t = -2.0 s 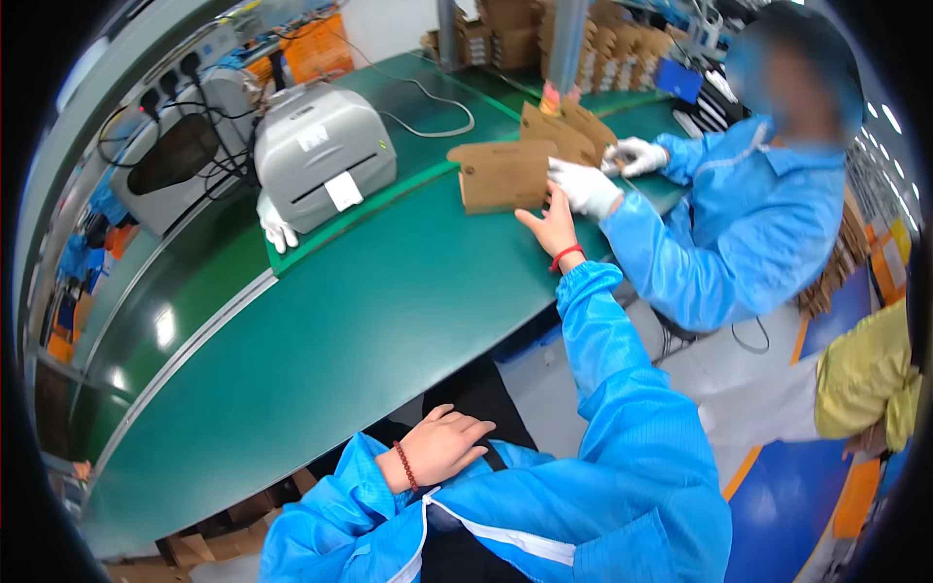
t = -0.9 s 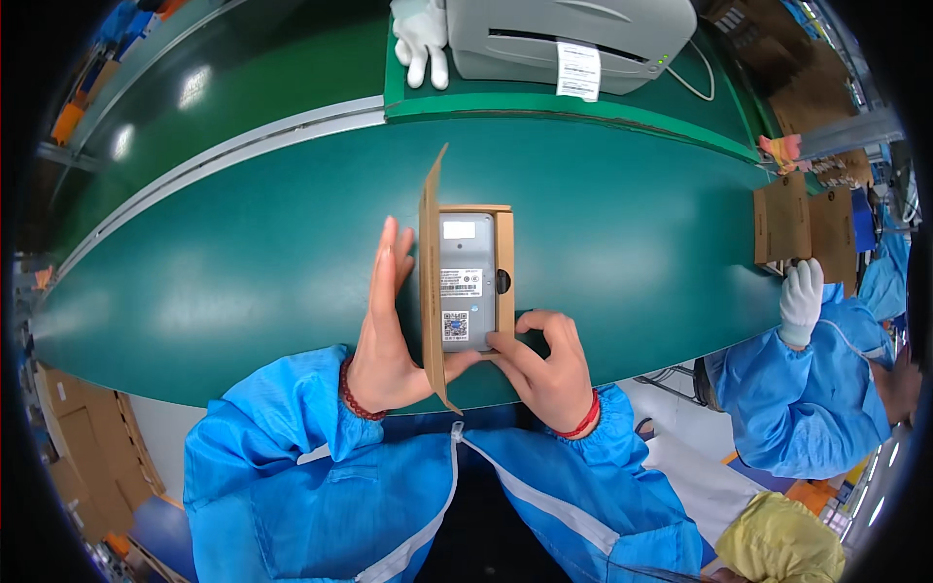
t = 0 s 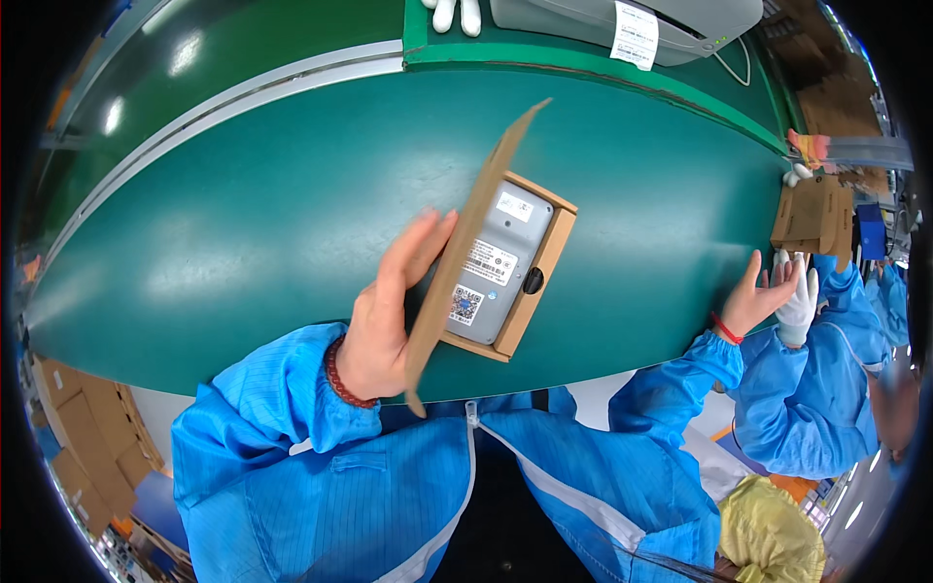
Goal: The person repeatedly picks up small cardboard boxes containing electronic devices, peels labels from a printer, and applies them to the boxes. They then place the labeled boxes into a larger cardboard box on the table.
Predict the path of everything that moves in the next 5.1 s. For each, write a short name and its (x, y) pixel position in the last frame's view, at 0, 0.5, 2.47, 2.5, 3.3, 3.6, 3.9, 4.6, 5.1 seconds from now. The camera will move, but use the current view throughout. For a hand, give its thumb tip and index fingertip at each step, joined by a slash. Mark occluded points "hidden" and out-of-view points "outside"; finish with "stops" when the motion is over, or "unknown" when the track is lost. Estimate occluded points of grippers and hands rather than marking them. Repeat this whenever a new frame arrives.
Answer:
short stack of open cardboard device boxes: (493, 268) (797, 296) (797, 296) (797, 296) (429, 391) (399, 392) (367, 424) (388, 428) (382, 423)
white barcode label: hidden hidden hidden hidden (645, 385) (634, 378) (589, 387) (436, 403) (433, 403)
left hand: (462, 309)/(428, 210) (362, 233)/(362, 204) (430, 286)/(460, 273) (444, 292)/(479, 282) (455, 438)/(483, 488) (448, 442)/(457, 487) (447, 436)/(437, 474) (490, 401)/(366, 346) (489, 404)/(369, 352)
right hand: (759, 251)/(798, 259) (669, 182)/(691, 125) (777, 323)/(836, 358) (787, 331)/(843, 375) (528, 405)/(629, 398) (510, 408)/(605, 396) (526, 436)/(645, 407) (469, 394)/(477, 389) (472, 396)/(476, 395)

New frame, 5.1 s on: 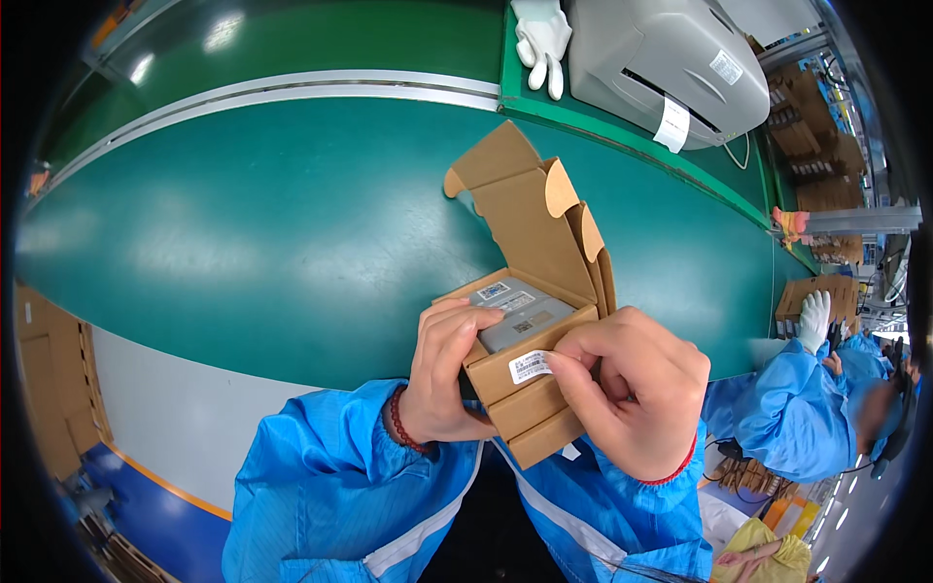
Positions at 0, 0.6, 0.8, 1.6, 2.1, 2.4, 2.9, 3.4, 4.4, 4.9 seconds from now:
short stack of open cardboard device boxes: (528, 359) (544, 365) (557, 367) (557, 366) (549, 370) (542, 370) (542, 368) (541, 368) (549, 369) (559, 369)
white barcode label: (535, 364) (530, 356) (518, 352) (499, 347) (519, 344) (529, 349) (536, 352) (535, 354) (525, 348) (503, 344)
white barcode label: hidden hidden hidden (658, 123) (670, 138) (694, 197) (551, 406) (548, 402) (545, 394) (520, 386)
left hand: (534, 398)/(475, 321) (530, 401)/(464, 319) (522, 403)/(450, 316) (517, 404)/(440, 316) (521, 395)/(459, 308) (528, 394)/(467, 313) (535, 399)/(475, 315) (535, 396)/(476, 317) (527, 395)/(463, 313) (512, 390)/(444, 311)
right hand: (565, 360)/(578, 353) (666, 272)/(706, 277) (718, 167)/(730, 161) (672, 125)/(676, 115) (686, 143)/(687, 138) (712, 215)/(713, 212) (578, 394)/(591, 386) (573, 391)/(587, 388) (579, 384)/(615, 360) (704, 176)/(712, 154)

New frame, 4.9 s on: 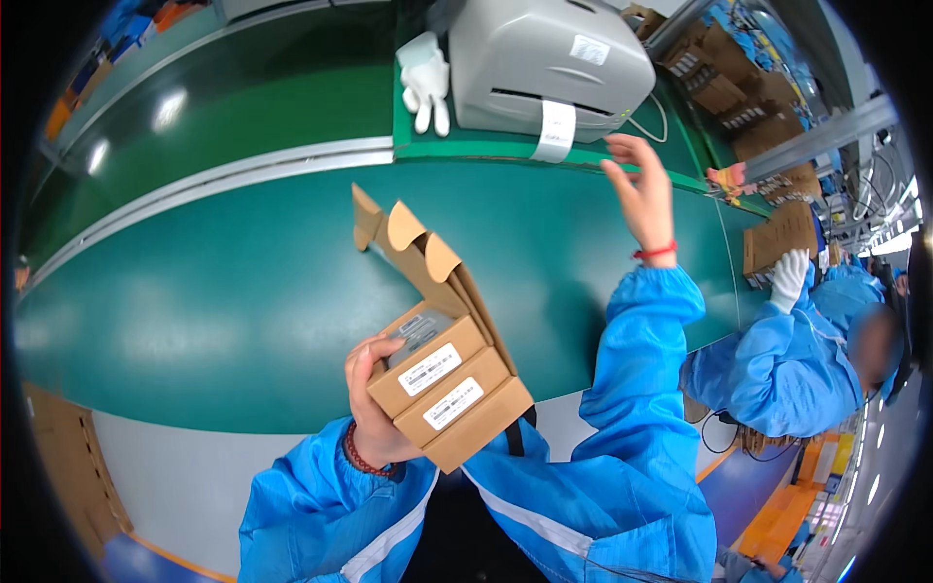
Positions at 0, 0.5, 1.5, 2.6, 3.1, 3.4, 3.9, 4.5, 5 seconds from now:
short stack of open cardboard device boxes: (445, 379) (440, 377) (454, 378) (466, 372) (449, 378) (448, 371) (473, 374) (397, 335) (224, 80)
white barcode label: (430, 369) (426, 365) (445, 363) (444, 346) (442, 354) (442, 350) (460, 361) (355, 320) hidden
white barcode label: (453, 404) (448, 398) (469, 400) (465, 392) (467, 404) (468, 401) (424, 377) (379, 349) hidden
white barcode label: (555, 141) (560, 134) (477, 435) hidden (479, 440) (480, 431) (533, 462) (390, 380) hidden
left hand: (456, 410)/(364, 349) (452, 411)/(362, 350) (470, 412)/(373, 345) (392, 462)/(435, 399) (388, 459)/(427, 400) (392, 452)/(425, 395) (398, 460)/(445, 412) (403, 388)/(365, 334) (230, 115)/(253, 77)
right hand: (608, 163)/(611, 139) (574, 135)/(576, 128) (498, 423)/(506, 414) (566, 464)/(555, 440) (539, 452)/(511, 361) (528, 452)/(489, 352) (571, 468)/(558, 427) (415, 346)/(412, 279) (496, 311)/(503, 279)

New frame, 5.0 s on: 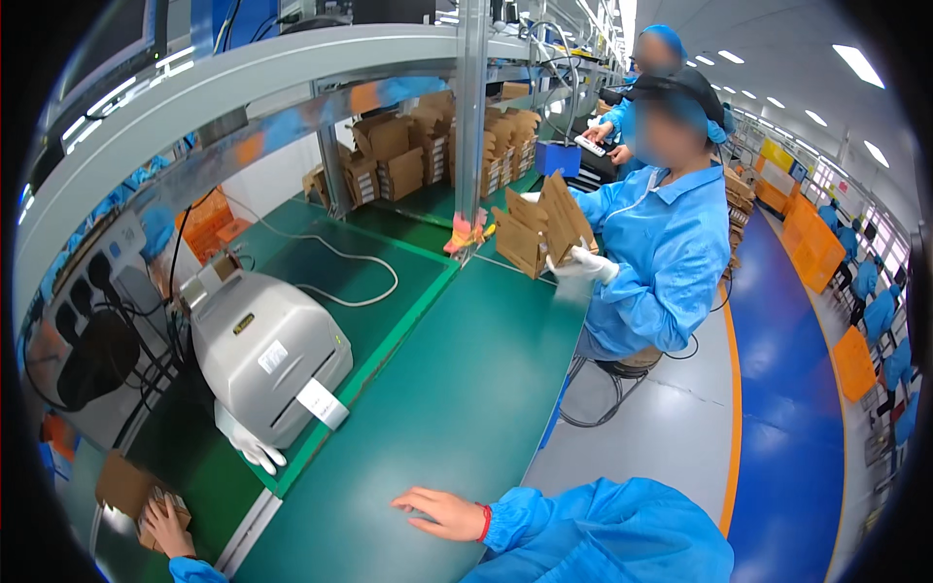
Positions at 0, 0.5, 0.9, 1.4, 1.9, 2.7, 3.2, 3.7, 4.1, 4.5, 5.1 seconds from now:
short stack of open cardboard device boxes: (149, 513) (124, 547) (132, 558) (130, 520) (142, 476) (164, 473) (127, 541) (127, 532) (163, 519) (157, 512) (145, 517)
left hand: (176, 532)/(161, 498) (176, 515)/(168, 500) (187, 512)/(157, 493) (132, 502)/(119, 517) (139, 491)/(118, 492) (125, 491)/(111, 486) (146, 505)/(136, 506) (134, 510)/(120, 506) (154, 518)/(132, 507) (155, 518)/(131, 509) (144, 547)/(118, 544)
right hand: (413, 520)/(393, 503) (414, 510)/(405, 509) (415, 512)/(401, 509) (434, 528)/(422, 522) (359, 580)/(350, 575) (364, 575)/(360, 569) (427, 553)/(392, 539) (429, 531)/(403, 501) (512, 379)/(526, 347) (556, 301)/(550, 303) outside

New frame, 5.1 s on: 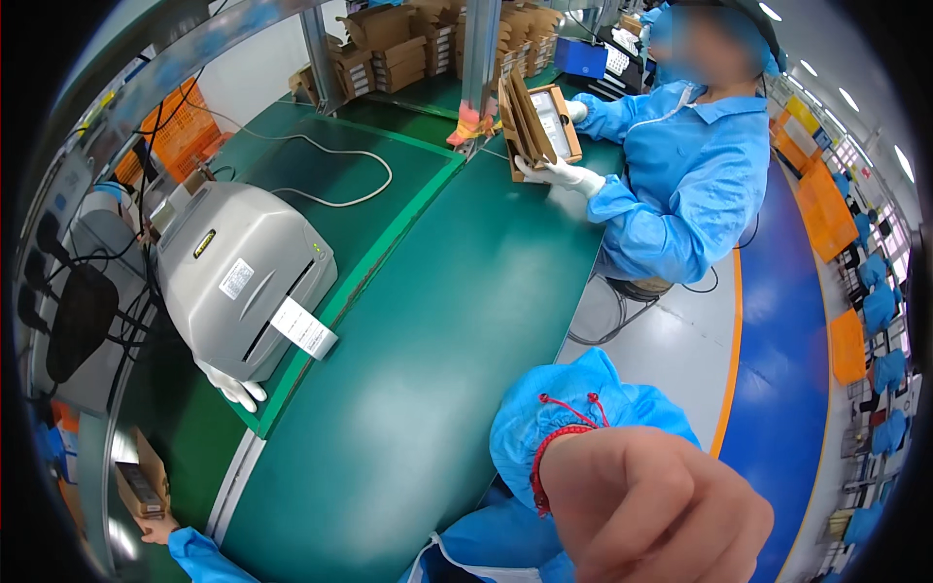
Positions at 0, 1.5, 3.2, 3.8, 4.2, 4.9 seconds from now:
short stack of open cardboard device boxes: (141, 482) (149, 566) stops
left hand: (154, 508)/(130, 514) (274, 523)/(258, 507) (456, 546)/(458, 519) (443, 556)/(455, 526) (463, 527)/(459, 477) (468, 526)/(464, 486)
right hand: outside (693, 525)/(707, 519) (518, 283)/(528, 256) (509, 282)/(518, 252) unknown

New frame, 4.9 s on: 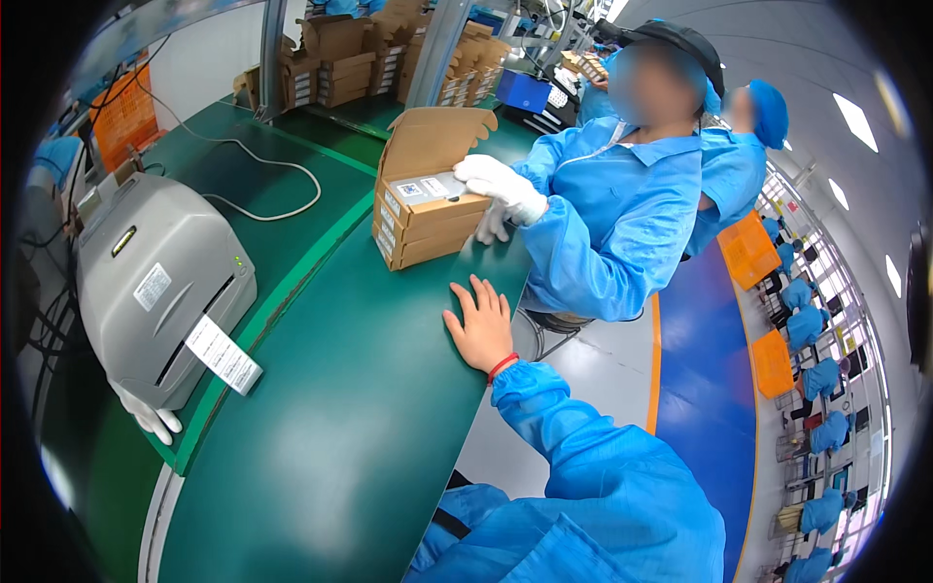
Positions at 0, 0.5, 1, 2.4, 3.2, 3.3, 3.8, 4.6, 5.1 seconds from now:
tall stack of open cardboard device boxes: (429, 216) (429, 216) (429, 216) (398, 418) (383, 508) (376, 525) (327, 566) (377, 517) (385, 509)
white barcode label: hidden hidden hidden hidden hidden hidden hidden (275, 341) (279, 575)
left hand: (409, 565)/(398, 525) outside outside (438, 504)/(480, 519) (436, 576)/(452, 568) outside outside outside outside
right hand: (449, 315)/(458, 285) (467, 310)/(476, 284) (439, 212)/(442, 190) (468, 433)/(444, 405) (395, 471)/(367, 465) (349, 488)/(369, 491) (260, 439)/(239, 418) (285, 319)/(282, 321) (276, 559)/(266, 556)

